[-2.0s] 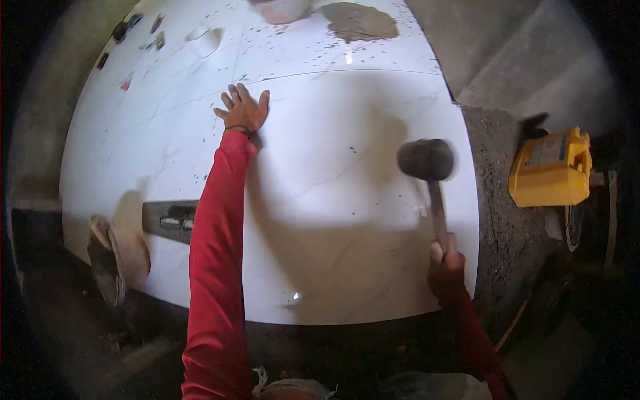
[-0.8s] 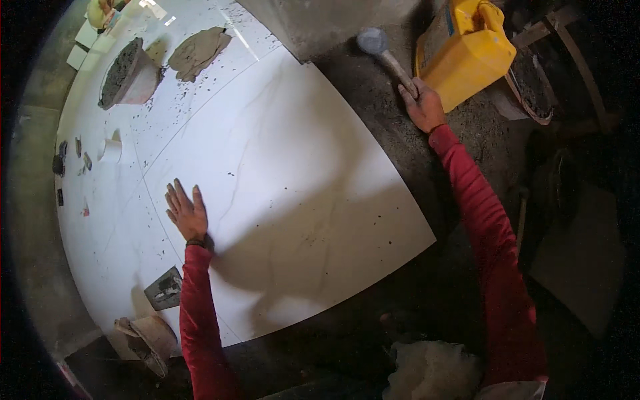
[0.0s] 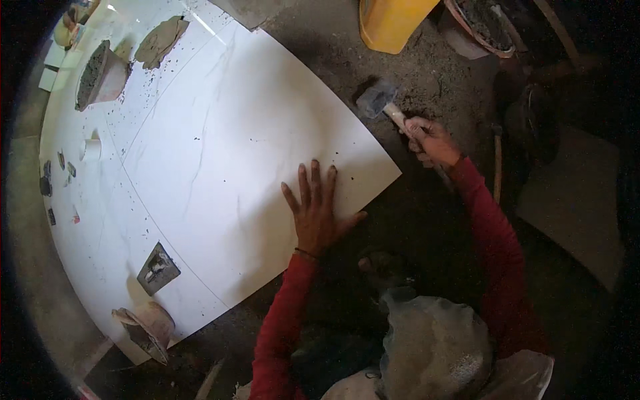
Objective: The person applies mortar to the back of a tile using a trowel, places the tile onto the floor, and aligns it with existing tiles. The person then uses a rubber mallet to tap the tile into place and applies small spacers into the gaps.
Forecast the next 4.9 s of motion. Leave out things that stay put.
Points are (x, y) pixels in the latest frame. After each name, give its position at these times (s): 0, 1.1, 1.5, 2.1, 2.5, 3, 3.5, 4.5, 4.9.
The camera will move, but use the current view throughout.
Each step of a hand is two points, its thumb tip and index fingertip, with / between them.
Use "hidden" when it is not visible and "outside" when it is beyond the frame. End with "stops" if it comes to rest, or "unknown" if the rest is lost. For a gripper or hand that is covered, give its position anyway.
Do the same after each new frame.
rubber mallet with wooden handle: (391, 111) (397, 89) (335, 9) (300, 29) (301, 32) (265, 75) (285, 79) (475, 106) (412, 118)
left hand: (361, 209)/(329, 167) (362, 211)/(332, 177) (366, 208)/(337, 176) (362, 211)/(332, 180) (365, 212)/(335, 180) (359, 206)/(329, 176) (353, 196)/(335, 174) (341, 226)/(310, 196) (343, 223)/(307, 191)
right hand: (411, 122)/(407, 130) (406, 105)/(408, 120) (327, 18)/(328, 31) (311, 32)/(315, 45) (305, 47)/(313, 50) (289, 87)/(295, 76) (304, 102)/(311, 91) (471, 111)/(460, 119) (430, 120)/(424, 137)

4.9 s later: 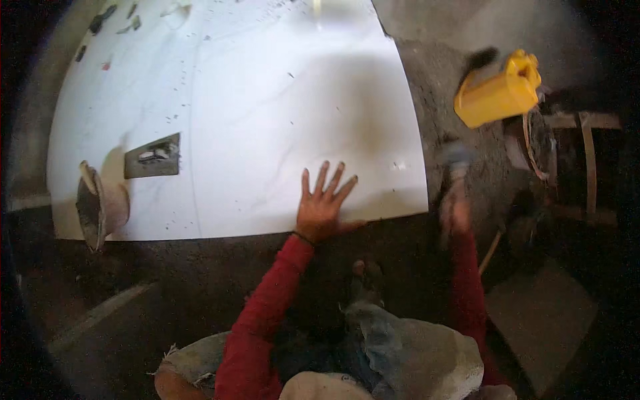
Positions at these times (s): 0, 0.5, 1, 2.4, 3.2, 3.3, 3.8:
rubber mallet with wooden handle: (457, 170) (423, 194) (297, 292) (417, 236) (384, 140) (379, 134) (396, 132)
left hand: (362, 220)/(351, 174) (342, 226)/(330, 180) (257, 219)/(250, 190) (272, 114)/(250, 90) (351, 64)/(339, 39) (364, 48)/(350, 25) (370, 36)/(362, 16)
right hand: (470, 179)/(458, 190) (437, 211)/(440, 202) (319, 287)/(317, 270) (430, 249)/(430, 238) (388, 164)/(384, 171) (386, 157)/(382, 163) (395, 154)/(398, 153)

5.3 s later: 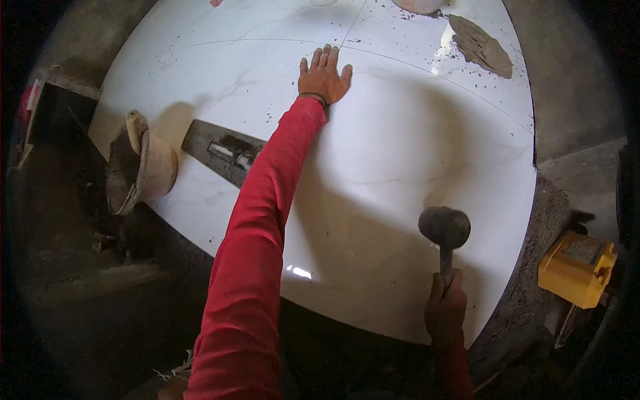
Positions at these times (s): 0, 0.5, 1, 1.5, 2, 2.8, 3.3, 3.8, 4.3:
rubber mallet with wooden handle: (446, 247) (426, 237) (432, 235) (447, 233) (411, 245) (469, 249) (470, 218) (487, 214) (508, 197)
left hand: (350, 69)/(334, 48) (331, 152)/(314, 122) (311, 225)/(287, 198) (289, 277)/(258, 261) (296, 300)/(265, 280) (360, 258)/(335, 229) (357, 214)/(330, 182) (358, 205)/(332, 173) (330, 247)/(306, 216)
right hand: (438, 279)/(440, 280) (425, 283)/(429, 277) (431, 278)/(437, 276) (425, 276)/(428, 268) (407, 290)/(421, 277) (446, 304)/(457, 295) (459, 275)/(468, 274) (468, 267)/(478, 265) (493, 244)/(499, 240)

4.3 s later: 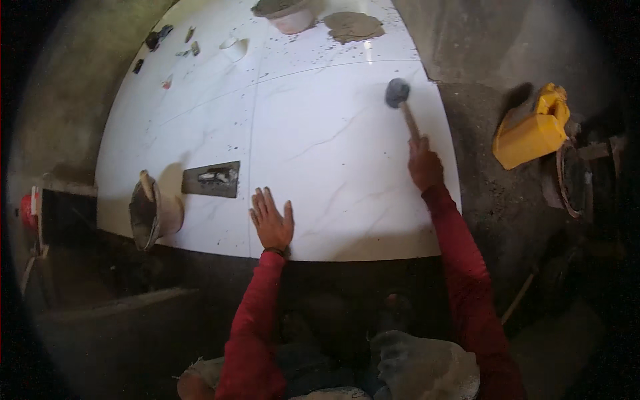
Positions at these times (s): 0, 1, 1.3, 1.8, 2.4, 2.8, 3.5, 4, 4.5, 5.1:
rubber mallet with wooden handle: (403, 106) (398, 151) (389, 132) stops
short white plastic pipe piece: (233, 48) (233, 48) (233, 48) (233, 48) (207, 74) (189, 94) (183, 104) (230, 92) (245, 101) (241, 102)
left hand: (288, 204)/(264, 189) (258, 394)/(249, 389) (180, 221)/(186, 242) (222, 77)/(204, 72) (236, 55)/(227, 58) (198, 92)/(192, 99) (189, 105)/(187, 112) (235, 101)/(228, 97) (251, 115)/(244, 105) (233, 94)/(228, 83)
right hand: (411, 144)/(424, 142) (387, 125)/(399, 131) (328, 135)/(325, 125) (287, 104)/(290, 91) (290, 103)/(293, 85) (280, 92)/(288, 74) (245, 121)/(251, 98) (220, 162)/(221, 145) (171, 278)/(169, 254) (206, 179)/(219, 164)

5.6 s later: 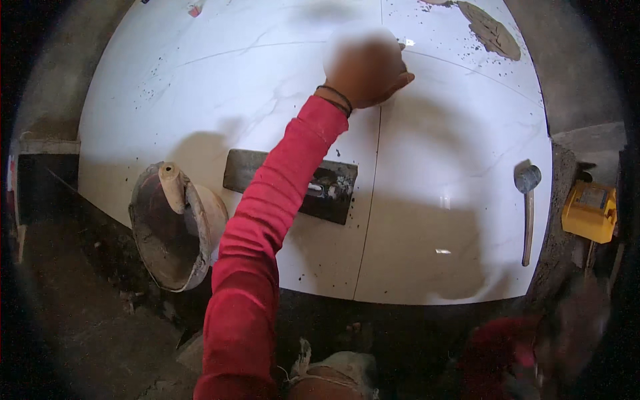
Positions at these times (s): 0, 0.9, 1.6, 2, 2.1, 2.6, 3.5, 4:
short white plastic pipe piece: (380, 68) (386, 72) (388, 73) (384, 71) (384, 73) (384, 96) (385, 83) (381, 75)
black and white marker pen: hidden (391, 40) (417, 57) (403, 123) (387, 133) (372, 113) (404, 91) (422, 79)
left hand: (396, 81)/(398, 59) (399, 89)/(391, 59) (398, 90)/(388, 60) (396, 84)/(382, 53) (394, 86)/(382, 53) (395, 85)/(383, 51) (395, 87)/(387, 52) (402, 101)/(384, 53)
right hand: (550, 254)/(561, 234) (381, 54)/(377, 55) (402, 64)/(405, 73) (394, 123)/(401, 121) (381, 133)/(388, 129) (346, 129)/(349, 118) (363, 46)/(364, 51) (424, 76)/(424, 82)

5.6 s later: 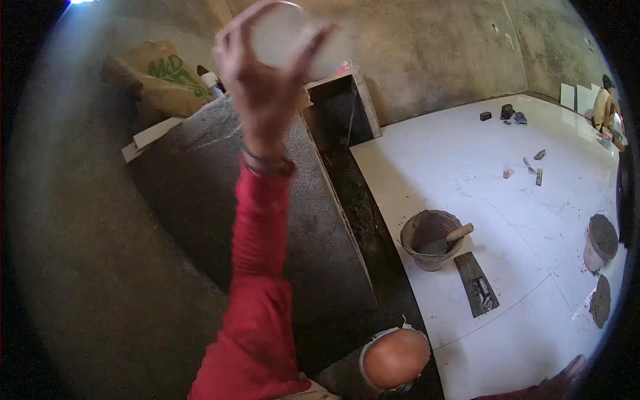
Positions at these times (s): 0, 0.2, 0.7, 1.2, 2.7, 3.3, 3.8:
rubber mallet with wooden handle: (542, 397) (542, 397) (542, 397) (540, 399) (488, 388) (456, 371) outside
left hand: (325, 37)/(281, 10) (228, 19)/(203, 19) (357, 282)/(352, 269) (393, 348)/(393, 344) (441, 350)/(461, 341) (416, 357)/(440, 343) (471, 383)/(496, 364)

